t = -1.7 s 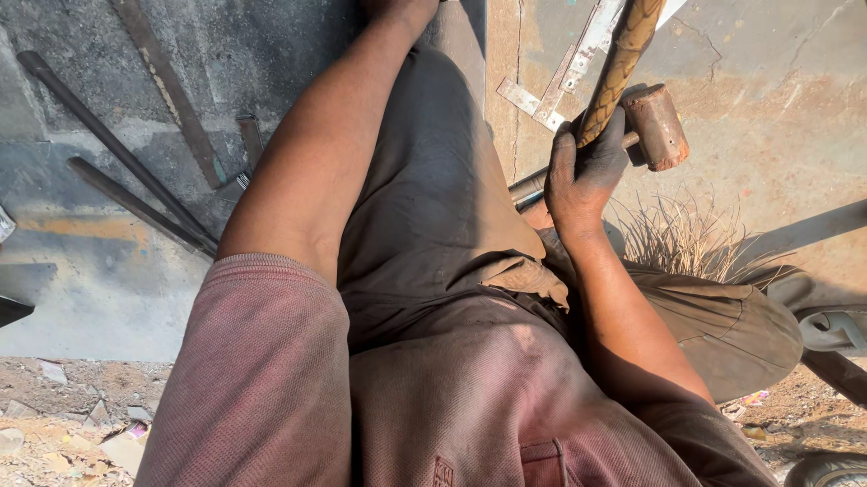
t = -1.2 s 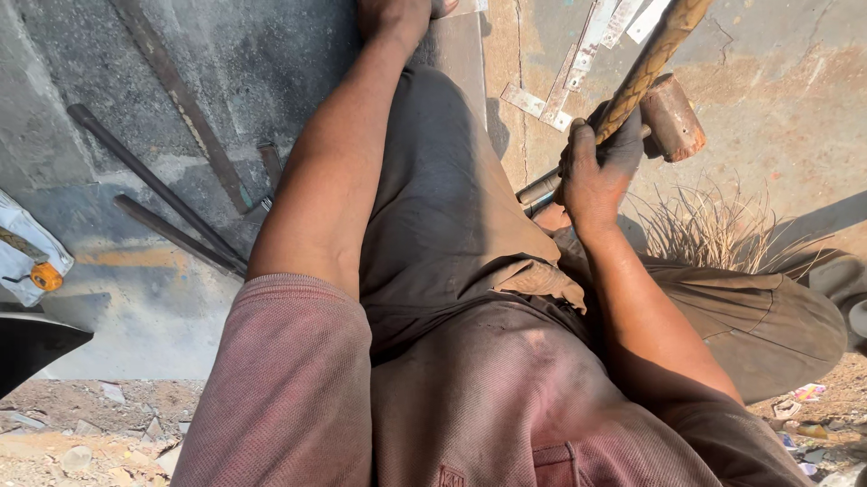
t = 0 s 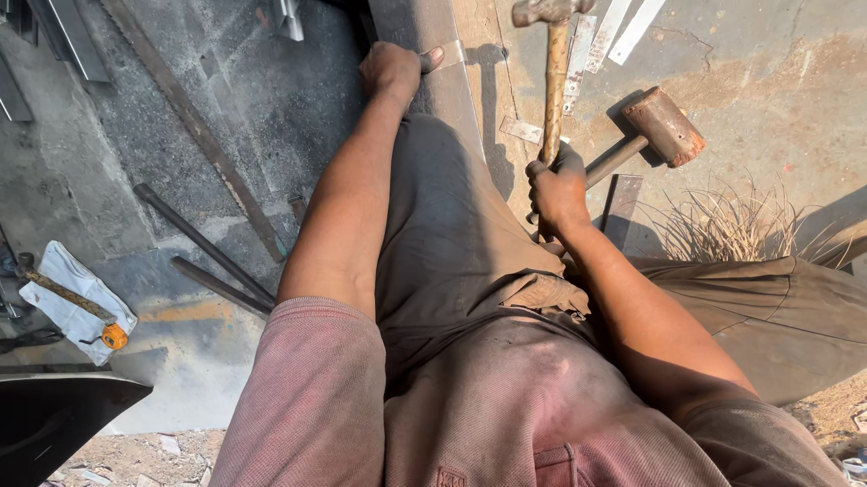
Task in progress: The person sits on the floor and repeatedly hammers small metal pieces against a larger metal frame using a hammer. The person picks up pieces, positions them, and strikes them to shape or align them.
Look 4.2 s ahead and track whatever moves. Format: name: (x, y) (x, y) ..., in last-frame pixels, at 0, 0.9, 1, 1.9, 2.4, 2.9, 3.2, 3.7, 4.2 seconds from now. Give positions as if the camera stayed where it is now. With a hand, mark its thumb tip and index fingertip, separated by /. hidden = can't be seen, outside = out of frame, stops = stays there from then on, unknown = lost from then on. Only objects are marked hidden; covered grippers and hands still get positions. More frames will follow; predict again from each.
ball-peen hammer with wooden handle: (554, 95) (630, 75) (541, 85) (579, 96) (520, 134) (538, 176) (512, 201) (512, 196) (525, 178)
small flat metal strip with hole: (443, 57) (430, 46) (430, 48) (416, 56) (387, 69) (398, 191) stops
left hand: (442, 50)/(404, 58) (430, 46)/(385, 51) (429, 45)/(383, 49) (405, 34)/(372, 40) (395, 36)/(350, 59) (108, 28)/(168, 25) outside/(27, 114) (84, 128)/(148, 103) (123, 123)/(178, 99)
right hand: (532, 162)/(539, 156) (555, 142)/(565, 141) (525, 158)/(533, 157) (525, 150)/(532, 156) (514, 178)/(516, 188) (533, 231)/(534, 215) (526, 259)/(521, 237) (531, 257)/(520, 234) (551, 235)/(542, 216)

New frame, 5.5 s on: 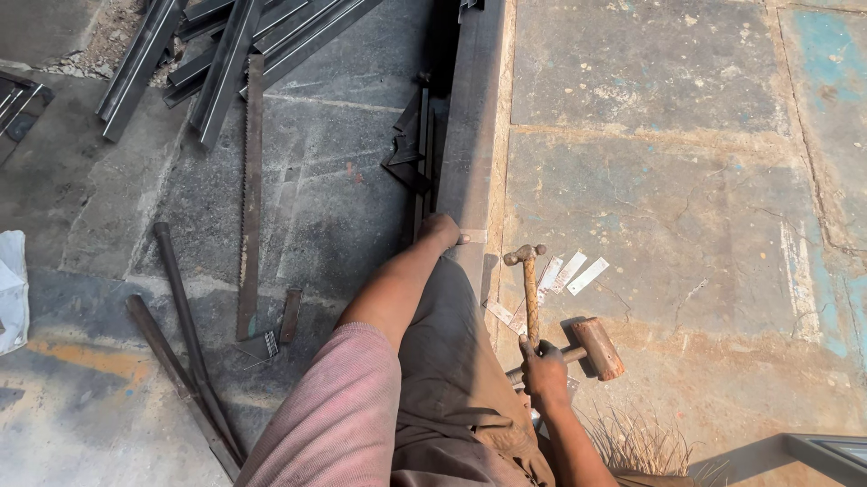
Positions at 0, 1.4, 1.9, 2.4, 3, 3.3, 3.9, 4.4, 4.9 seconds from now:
ball-peen hammer with wooden handle: (531, 304) (539, 250) (524, 260) (549, 269) (514, 322) (519, 328) (518, 322) (522, 325) (523, 329)
small flat metal strip with hole: (469, 237) hidden (472, 217) stops
right hand: (520, 342)/(527, 353) (531, 283)/(548, 264) (530, 297)/(548, 279) (542, 311)/(551, 302) (510, 340)/(507, 353) (509, 346)/(511, 361) (512, 344)/(510, 358) (514, 345)/(515, 360) (511, 351)/(514, 358)

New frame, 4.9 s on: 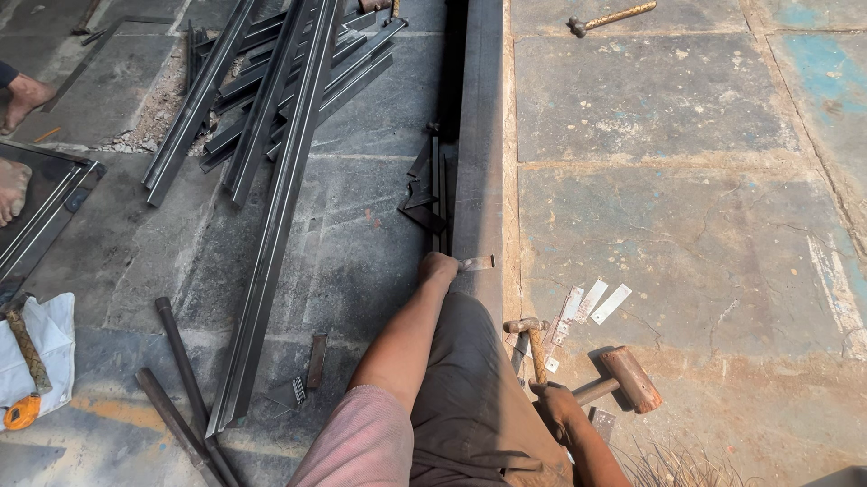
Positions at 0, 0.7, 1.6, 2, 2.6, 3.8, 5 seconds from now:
ball-peen hammer with wooden handle: (539, 361) (539, 360) (541, 275) (510, 281) (562, 316) (552, 289) (568, 326)
small flat metal strip with hole: (474, 264) (472, 261) (467, 243) (466, 244) (480, 248) (494, 254) (490, 278)
left hand: (463, 266)/(445, 267) (458, 262)/(446, 264) (435, 242)/(436, 245) (440, 236)/(438, 240) (471, 254)/(460, 244) (474, 254)/(452, 240) (496, 293)/(454, 270)
right hand: (530, 386)/(533, 392) (532, 381)/(533, 398) (544, 329)/(563, 318) (528, 322)/(541, 301) (557, 355)/(567, 352) (525, 344)/(533, 347) (546, 378)/(553, 379)

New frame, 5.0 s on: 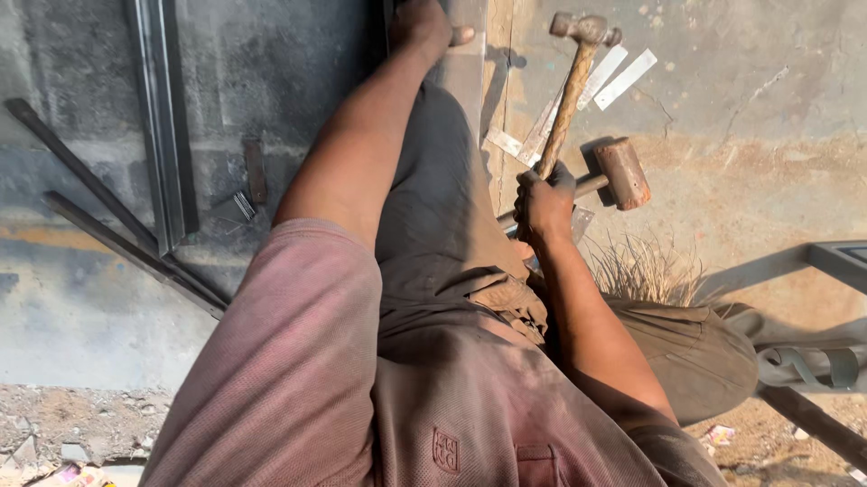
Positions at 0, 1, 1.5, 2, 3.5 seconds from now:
ball-peen hammer with wooden handle: (564, 115) (578, 130) (540, 125) (557, 121) (516, 106)
small flat metal strip with hole: (465, 42) hidden hidden hidden (440, 43)
right hand: (527, 181)/(534, 181) (528, 184)/(533, 185) (503, 187)/(506, 184) (522, 181)/(527, 183) (526, 158)/(549, 133)

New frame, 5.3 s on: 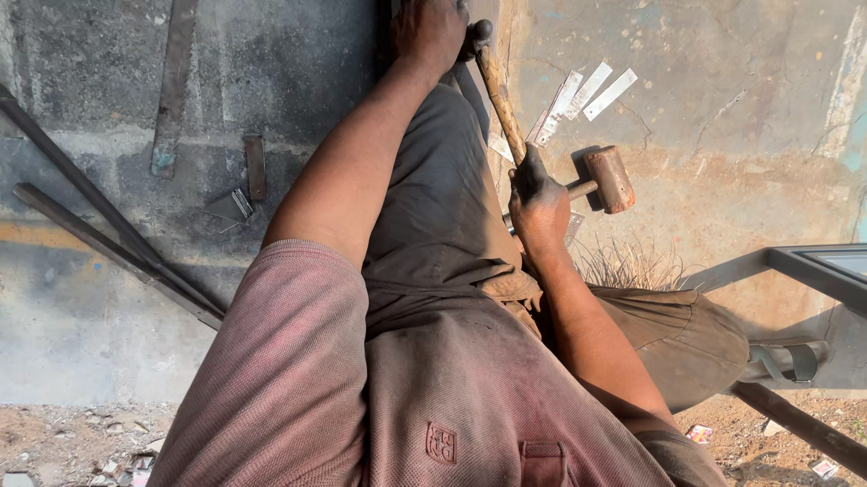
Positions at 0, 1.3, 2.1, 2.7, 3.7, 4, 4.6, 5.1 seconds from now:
ball-peen hammer with wooden handle: (504, 115) hidden hidden (496, 171) stops
small flat metal strip with hole: hidden (296, 203) (271, 155) (279, 145) (247, 171) stops
small flat rusty metal strip: (565, 97) (565, 97) (565, 97) (565, 97) (553, 117) (527, 144) (506, 157) (513, 147)
left hand: (462, 2)/outside (299, 228)/(288, 216) (285, 167)/(260, 160) (310, 169)/(271, 152) (318, 119)/(303, 109) (486, 71)/(458, 31) (543, 119)/(534, 111) (540, 116)/(529, 118)
right hand: (517, 169)/(536, 136) (499, 151)/(492, 151) (540, 159)/(536, 165) (589, 116)/(604, 125) (542, 122)/(544, 137) (525, 124)/(521, 124) (491, 175)/(501, 183) (500, 180)/(515, 177)

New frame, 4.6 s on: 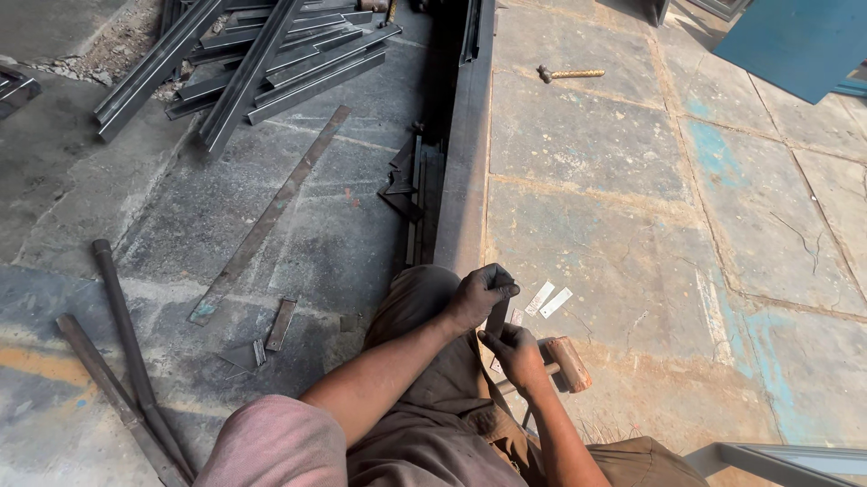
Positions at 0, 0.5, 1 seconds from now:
left hand: (521, 285)/(514, 283) (518, 287)/(509, 292) (519, 300)/(510, 307)

